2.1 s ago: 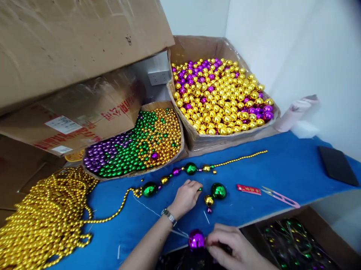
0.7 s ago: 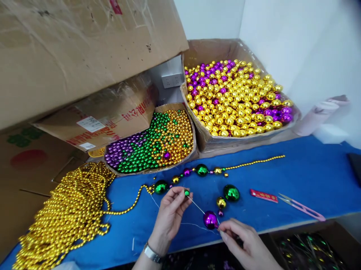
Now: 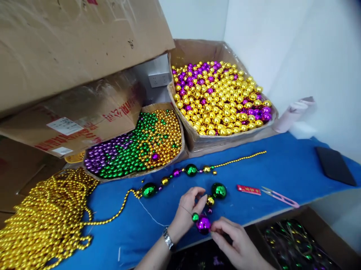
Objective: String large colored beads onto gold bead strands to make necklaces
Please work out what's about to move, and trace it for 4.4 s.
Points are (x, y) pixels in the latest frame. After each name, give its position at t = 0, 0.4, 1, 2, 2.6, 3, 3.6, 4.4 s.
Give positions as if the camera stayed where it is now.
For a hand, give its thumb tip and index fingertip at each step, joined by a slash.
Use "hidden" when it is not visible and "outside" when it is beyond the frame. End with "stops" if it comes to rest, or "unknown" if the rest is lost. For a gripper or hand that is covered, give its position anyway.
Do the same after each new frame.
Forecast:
long beading needle with white thread: (188, 211) (185, 213) (187, 209) (186, 203) (194, 217) (195, 215) (188, 203) (191, 213)
large purple bead: (204, 225) (203, 227) (201, 223) (203, 219) (200, 221) (204, 225) (211, 227) (203, 223)
small green bead: (195, 218) (195, 221) (193, 216) (194, 211) (191, 213) (197, 218) (203, 219) (195, 215)
medium gold bead: (210, 201) (209, 199) (176, 195) (172, 198) (180, 205) (189, 209) (194, 210) (186, 208)
small purple bead: (210, 211) (210, 211) (210, 211) (210, 211) (210, 211) (210, 211) (190, 194) (179, 200)
left hand: (205, 197)/(207, 194) (212, 205)/(212, 193) (172, 193)/(174, 187) (171, 198)/(171, 189) (184, 210)/(181, 196) (183, 205)/(189, 195) (190, 194)/(192, 190) (177, 198)/(178, 194)
right hand: (214, 233)/(215, 241) (216, 236)/(216, 244) (213, 234)/(213, 242) (214, 232)/(213, 238) (211, 230)/(209, 236) (212, 232)/(207, 216) (220, 235)/(213, 220) (212, 230)/(206, 217)

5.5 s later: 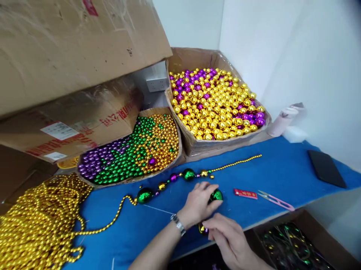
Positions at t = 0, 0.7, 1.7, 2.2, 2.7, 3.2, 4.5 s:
long beading needle with white thread: hidden hidden (188, 211) (189, 213) (193, 218) (193, 209) (177, 204)
medium gold bead: (202, 227) hidden hidden (173, 212) stops
small purple bead: (206, 230) hidden (190, 217) stops
extra-large green bead: (216, 197) (198, 235) (164, 200) (162, 201) (175, 208) (159, 202) (190, 213)
left hand: (221, 202)/(221, 186) (203, 250)/(206, 227) (157, 196)/(165, 191) (154, 196)/(166, 192) (167, 206)/(175, 193) (164, 206)/(159, 189) (175, 210)/(167, 189)

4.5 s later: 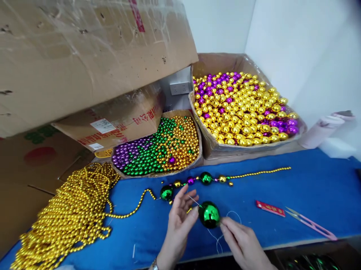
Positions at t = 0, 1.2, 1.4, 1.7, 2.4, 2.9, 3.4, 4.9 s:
long beading needle with white thread: (196, 202) (215, 184) (215, 182) (211, 183) (206, 176) (207, 180) (213, 183) (207, 187)
extra-large green bead: (209, 214) (231, 193) (232, 189) (226, 190) (228, 183) (229, 186) (231, 204) (231, 204)
small gold bead: hidden hidden hidden hidden (194, 159) (201, 170) hidden hidden
large purple bead: (172, 160) (172, 160) (172, 160) (172, 160) (172, 160) (172, 160) (172, 160) (185, 175)
left hand: (198, 208)/(189, 186) (159, 165)/(162, 164) (163, 162)/(165, 162) (178, 156)/(179, 157) (192, 158)/(195, 157) (201, 170)/(200, 166) (211, 184)/(213, 187) (188, 176)/(187, 165)
right hand: (223, 227)/(220, 234) (235, 211)/(234, 218) (237, 208)/(236, 216) (232, 209)/(230, 215) (232, 202)/(231, 210) (236, 204)/(232, 211) (233, 204)/(227, 195) (227, 205)/(220, 204)

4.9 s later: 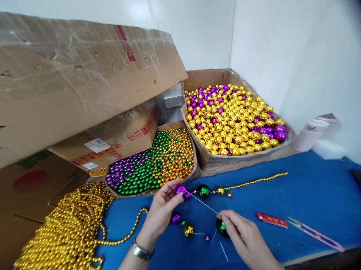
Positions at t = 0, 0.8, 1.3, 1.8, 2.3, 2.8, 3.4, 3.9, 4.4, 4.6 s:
large purple bead: (180, 192) (181, 193) (180, 193) (180, 194) (184, 197) (188, 197) (216, 210) stops
small green bead: hidden hidden hidden hidden hidden hidden hidden (172, 175) (186, 184) (187, 186)
left hand: (183, 193)/(181, 181) (184, 198)/(183, 183) (184, 198)/(181, 184) (182, 195)/(181, 185) (188, 201)/(186, 187) (192, 201)/(186, 183) (172, 184)/(174, 177) (171, 177)/(174, 173) (184, 184)/(188, 183) (185, 185)/(187, 184)
right hand: (225, 222)/(218, 221) (229, 220)/(221, 220) (229, 222)/(220, 219) (230, 223)/(221, 221) (228, 224)/(219, 219) (224, 222)/(217, 223) (227, 223)/(223, 225) (227, 220)/(224, 228) stops

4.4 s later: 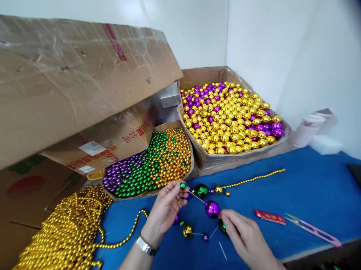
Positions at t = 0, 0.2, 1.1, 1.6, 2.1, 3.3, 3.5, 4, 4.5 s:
long beading needle with white thread: (198, 198) (197, 198) hidden hidden hidden (208, 194) (208, 195) (207, 197) (201, 178)
large purple bead: (212, 209) (211, 209) hidden hidden hidden (215, 202) (216, 203) (217, 209) (225, 207)
small green bead: (183, 185) (183, 187) hidden hidden hidden (206, 191) (206, 193) (209, 199) (217, 196)
medium gold bead: hidden hidden hidden hidden (203, 160) (197, 182) (198, 185) (201, 192) (209, 188)
left hand: (181, 185)/(184, 184) (182, 186)/(183, 185) (236, 147)/(238, 145) (234, 150)/(235, 151) (199, 157)/(200, 155) (195, 181)/(192, 174) (198, 187)/(195, 179) (200, 191)/(198, 182) (159, 182)/(160, 181)

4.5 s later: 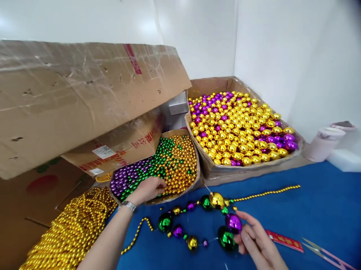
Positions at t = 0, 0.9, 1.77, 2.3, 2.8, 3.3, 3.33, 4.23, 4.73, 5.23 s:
long beading needle with white thread: (208, 189) (199, 195) hidden hidden (197, 199) (214, 199) (217, 200) (255, 191) (276, 186) (319, 179)
large purple bead: (178, 231) (178, 231) (178, 231) (178, 231) (178, 231) (178, 231) (178, 231) (178, 231) (178, 231) (146, 226)
small gold bead: hidden hidden hidden hidden hidden (244, 238) (244, 238) (244, 238) (200, 233) (174, 230)
large purple bead: (234, 224) (229, 228) hidden hidden (227, 230) (239, 219) (242, 219) (251, 230) (246, 240) (227, 223)
small green bead: (225, 211) (219, 215) hidden hidden (216, 217) (229, 211) (232, 211) (246, 227) (255, 238) (238, 222)
medium gold bead: (217, 201) (209, 205) hidden hidden (206, 208) (219, 203) (223, 205) (246, 221) (262, 232) (247, 220)
small purple bead: hidden hidden hidden (157, 176) (190, 190) (211, 194) (215, 196) (250, 216) (271, 227) (258, 219)
left hand: (165, 190)/(166, 189) (191, 190)/(195, 185) (134, 176)/(134, 175) (155, 176)/(156, 172) (189, 190)/(190, 188) (211, 196)/(210, 192) (214, 196)/(213, 194) (244, 193)/(245, 190) (235, 248)/(239, 227) (165, 234)/(174, 225)

